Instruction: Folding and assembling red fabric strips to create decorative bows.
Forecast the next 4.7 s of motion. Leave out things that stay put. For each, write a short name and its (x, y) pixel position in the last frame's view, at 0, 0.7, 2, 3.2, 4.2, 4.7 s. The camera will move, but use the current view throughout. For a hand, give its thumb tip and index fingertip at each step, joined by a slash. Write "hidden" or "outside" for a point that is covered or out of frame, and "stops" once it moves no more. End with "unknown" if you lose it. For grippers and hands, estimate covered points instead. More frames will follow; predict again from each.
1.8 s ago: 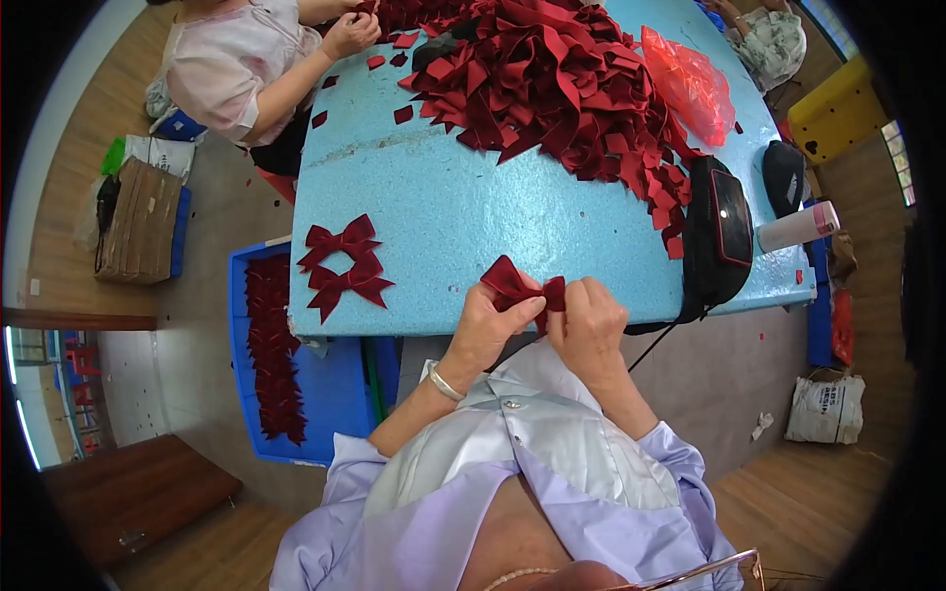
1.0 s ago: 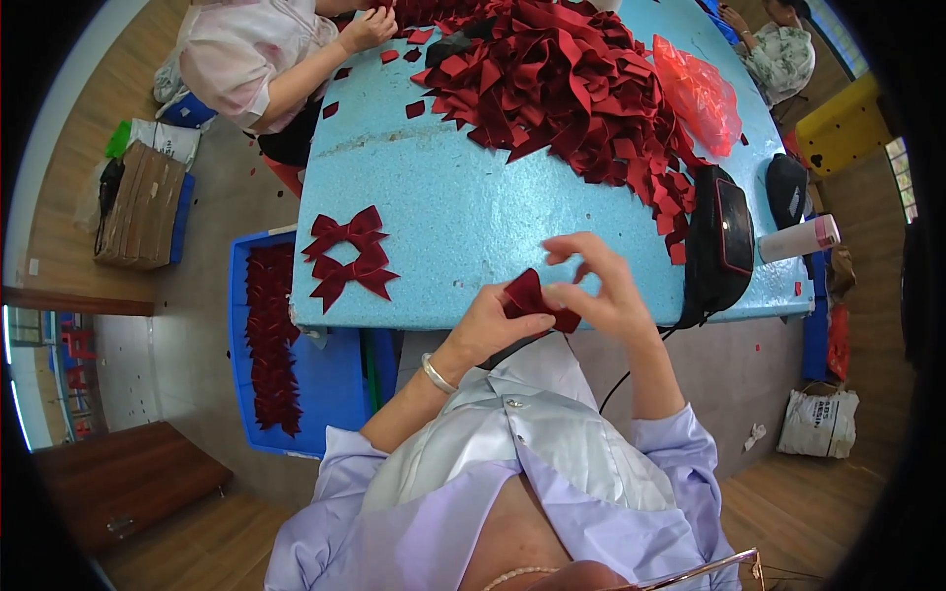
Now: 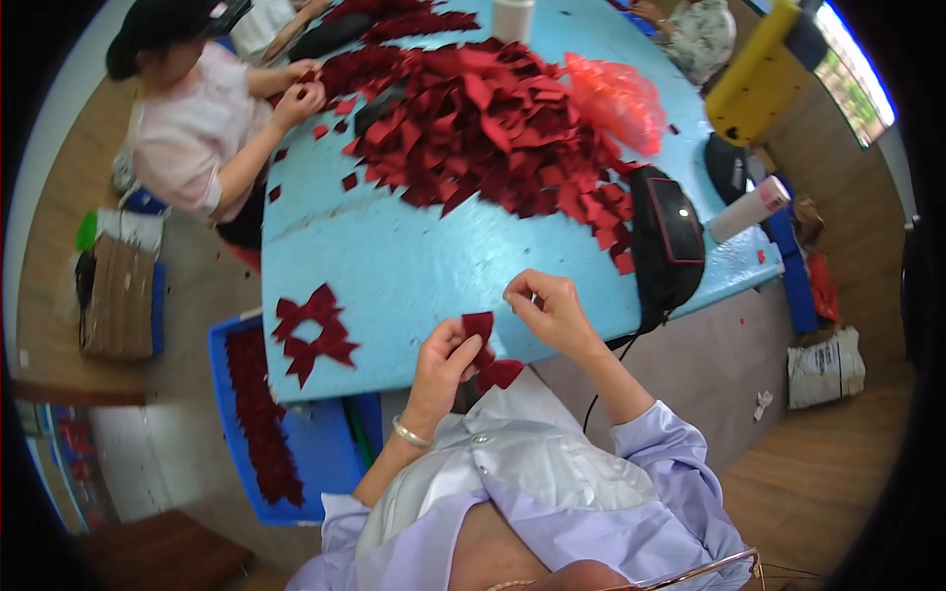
dark red velvet ribbon bow: (485, 356) (483, 353) (524, 325) (522, 335) (496, 357) (493, 343)
left hand: (475, 335)/(479, 334) (475, 335)/(474, 336) (515, 317)/(507, 314) (512, 322)/(508, 314) (484, 340)/(485, 334) (476, 336)/(478, 329)
right hand: (518, 301)/(516, 289) (660, 236)/(694, 220) (533, 318)/(530, 300) (534, 317)/(533, 315) (511, 317)/(503, 313) (509, 318)/(504, 311)

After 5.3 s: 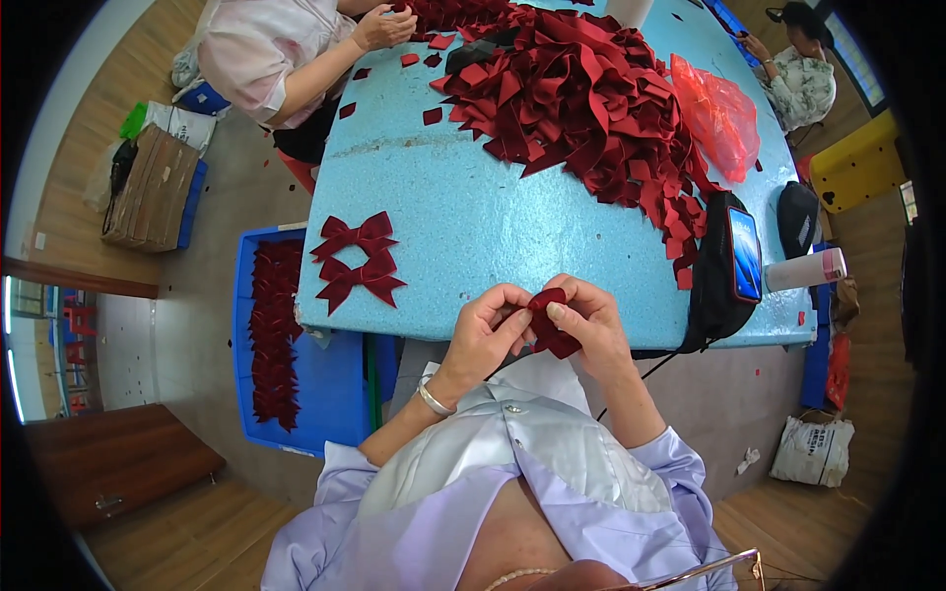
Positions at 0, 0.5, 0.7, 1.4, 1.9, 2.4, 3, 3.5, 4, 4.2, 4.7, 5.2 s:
dark red velvet ribbon bow: (548, 324) (538, 319) (540, 325) (526, 309) (527, 312) (530, 316) (533, 318) (549, 316) (556, 327) (555, 323) stops
left hand: (529, 314)/(534, 309) (532, 320)/(526, 308) (535, 322)/(527, 320) (529, 336)/(535, 314) (532, 342)/(534, 317) (532, 341)/(539, 315) (529, 331)/(532, 320) (543, 325)/(551, 298) (553, 340)/(554, 319) (556, 338)/(553, 316) (558, 317)/(555, 301) (553, 304)/(555, 297)
right hand: (550, 313)/(546, 311) (548, 305)/(545, 309) (546, 306)/(551, 315) (529, 293)/(542, 295) (540, 274)/(556, 270) (552, 263)/(576, 251) (560, 334)/(562, 311) (574, 320)/(572, 305) (579, 320)/(583, 306) (580, 318)/(583, 309) stops

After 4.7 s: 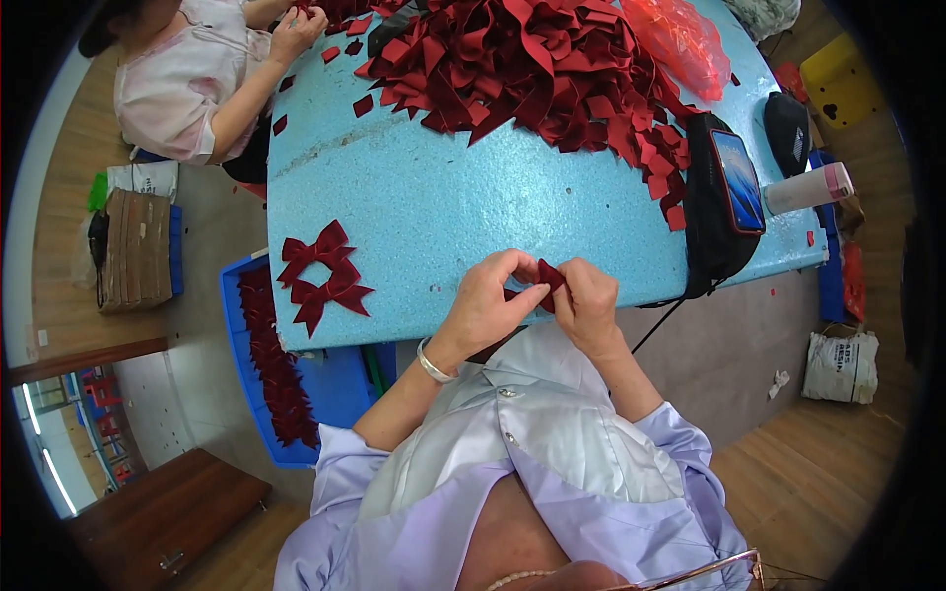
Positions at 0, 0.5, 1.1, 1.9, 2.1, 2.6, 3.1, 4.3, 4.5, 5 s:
dark red velvet ribbon bow: (541, 287) (535, 292) (535, 298) (525, 285) (524, 287) (526, 289) (528, 289) (518, 298) (517, 298) (515, 306)
left hand: (541, 289)/(534, 272) (531, 276)/(532, 268) (537, 286)/(535, 281) (536, 313)/(539, 296) (533, 318)/(536, 295) (536, 312)/(534, 301) (537, 309)/(536, 304) (525, 310)/(520, 295) (523, 308)/(517, 294) (526, 315)/(515, 309)
right hand: (559, 281)/(563, 278) (561, 279)/(563, 274) (560, 288)/(561, 282) (555, 285)/(564, 288) (561, 283)/(568, 284) (564, 284)/(565, 281) (565, 282)/(571, 284) (555, 293)/(561, 295) (553, 289)/(560, 288) (539, 290)/(554, 301)

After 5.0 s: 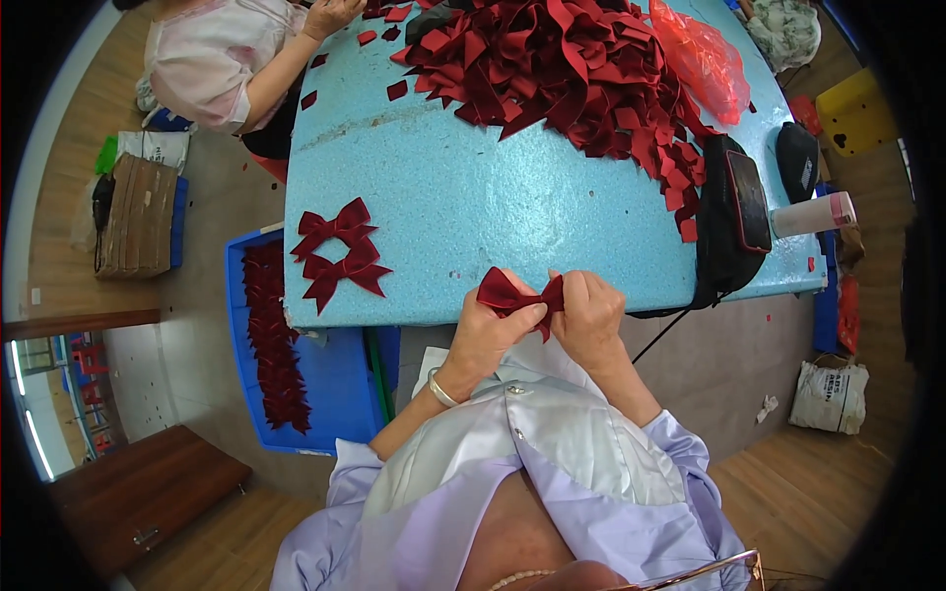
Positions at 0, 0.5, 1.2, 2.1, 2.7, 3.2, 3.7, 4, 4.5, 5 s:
dark red velvet ribbon bow: (532, 298) (551, 277) (542, 292) (536, 299) (539, 299) (538, 278) stops
left hand: (543, 308)/(532, 301) (499, 296)/(511, 291) (546, 302)/(545, 289) (526, 290)/(526, 293) (518, 281)/(528, 281) (497, 285)/(494, 262) (539, 292)/(541, 281) (544, 297)/(548, 281) (541, 308)/(544, 281) (503, 322)/(511, 298)
right hand: (555, 285)/(569, 297) (586, 267)/(592, 278) (555, 279)/(561, 300) (552, 304)/(546, 298) (556, 306)/(552, 289) (556, 269)/(559, 270) (567, 278)/(574, 269) (581, 292)/(586, 282) (586, 330)/(566, 297) (578, 313)/(556, 271)

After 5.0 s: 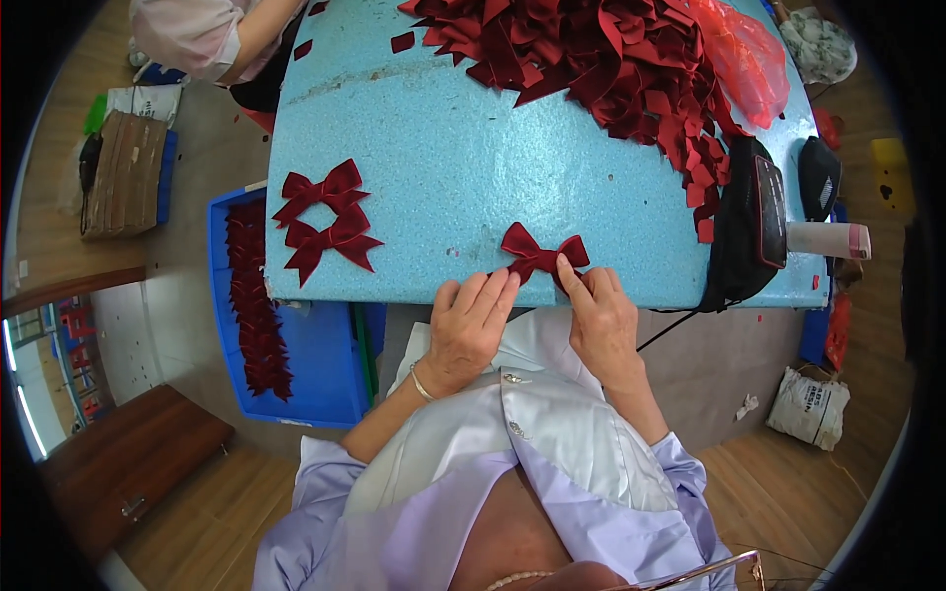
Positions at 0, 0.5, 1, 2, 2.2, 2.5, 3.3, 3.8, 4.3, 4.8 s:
dark red velvet ribbon bow: (542, 259) (543, 261) (542, 256) (544, 279) (544, 283) (550, 282) (556, 289) (564, 302) (564, 312) (557, 317)
left hand: (501, 306)/(513, 283) (456, 277)/(453, 261) (473, 266)/(465, 236) (542, 286)/(548, 270) (542, 285)/(551, 271) (549, 282)/(558, 273) (554, 289)/(559, 279) (572, 312)/(565, 289) (569, 324)/(562, 299) (568, 328)/(563, 305)
right hand: (581, 304)/(565, 258) (622, 275)/(620, 254) (582, 254)/(588, 246) (577, 278)/(574, 248) (578, 280)/(575, 250) (582, 280)/(585, 245) (591, 285)/(597, 253) (586, 287)/(588, 276) (585, 306)/(583, 303) (577, 311)/(583, 312)

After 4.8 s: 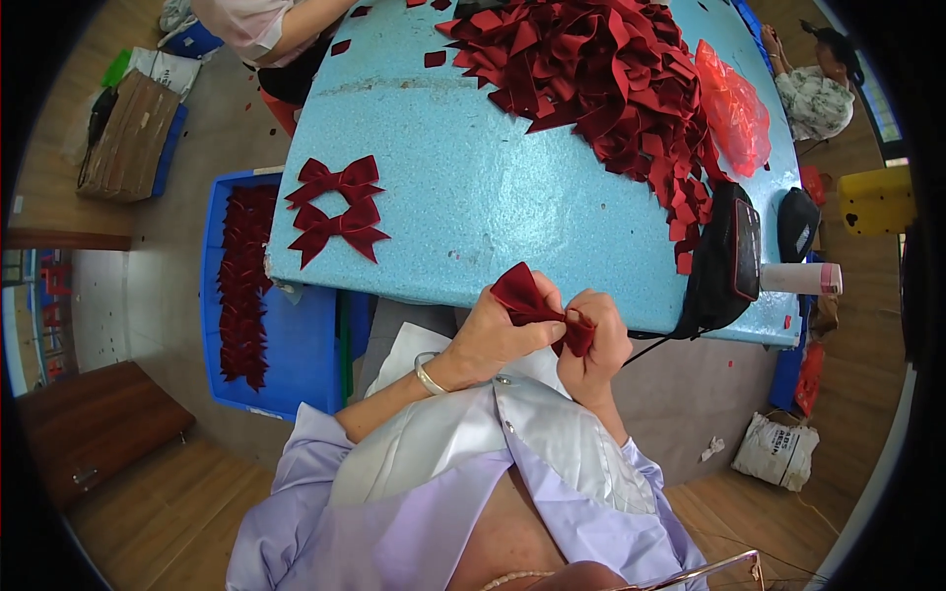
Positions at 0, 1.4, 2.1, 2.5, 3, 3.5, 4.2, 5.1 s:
dark red velvet ribbon bow: (550, 316) (548, 312) (544, 305) (545, 314) (541, 315) (544, 315) (542, 300) (543, 292)
left hand: (558, 330)/(554, 308) (554, 322)/(549, 312) (556, 316)/(547, 307) (554, 323)/(544, 310) (550, 321)/(535, 314) (553, 325)/(539, 312) (550, 316)/(535, 302) (537, 295)/(533, 289)
right hand: (566, 316)/(572, 317) (573, 306)/(576, 307) (580, 296)/(586, 294) (566, 304)/(571, 310) (577, 310)/(576, 298) (573, 315)/(571, 307) (563, 300)/(569, 291) (567, 287)/(554, 292)

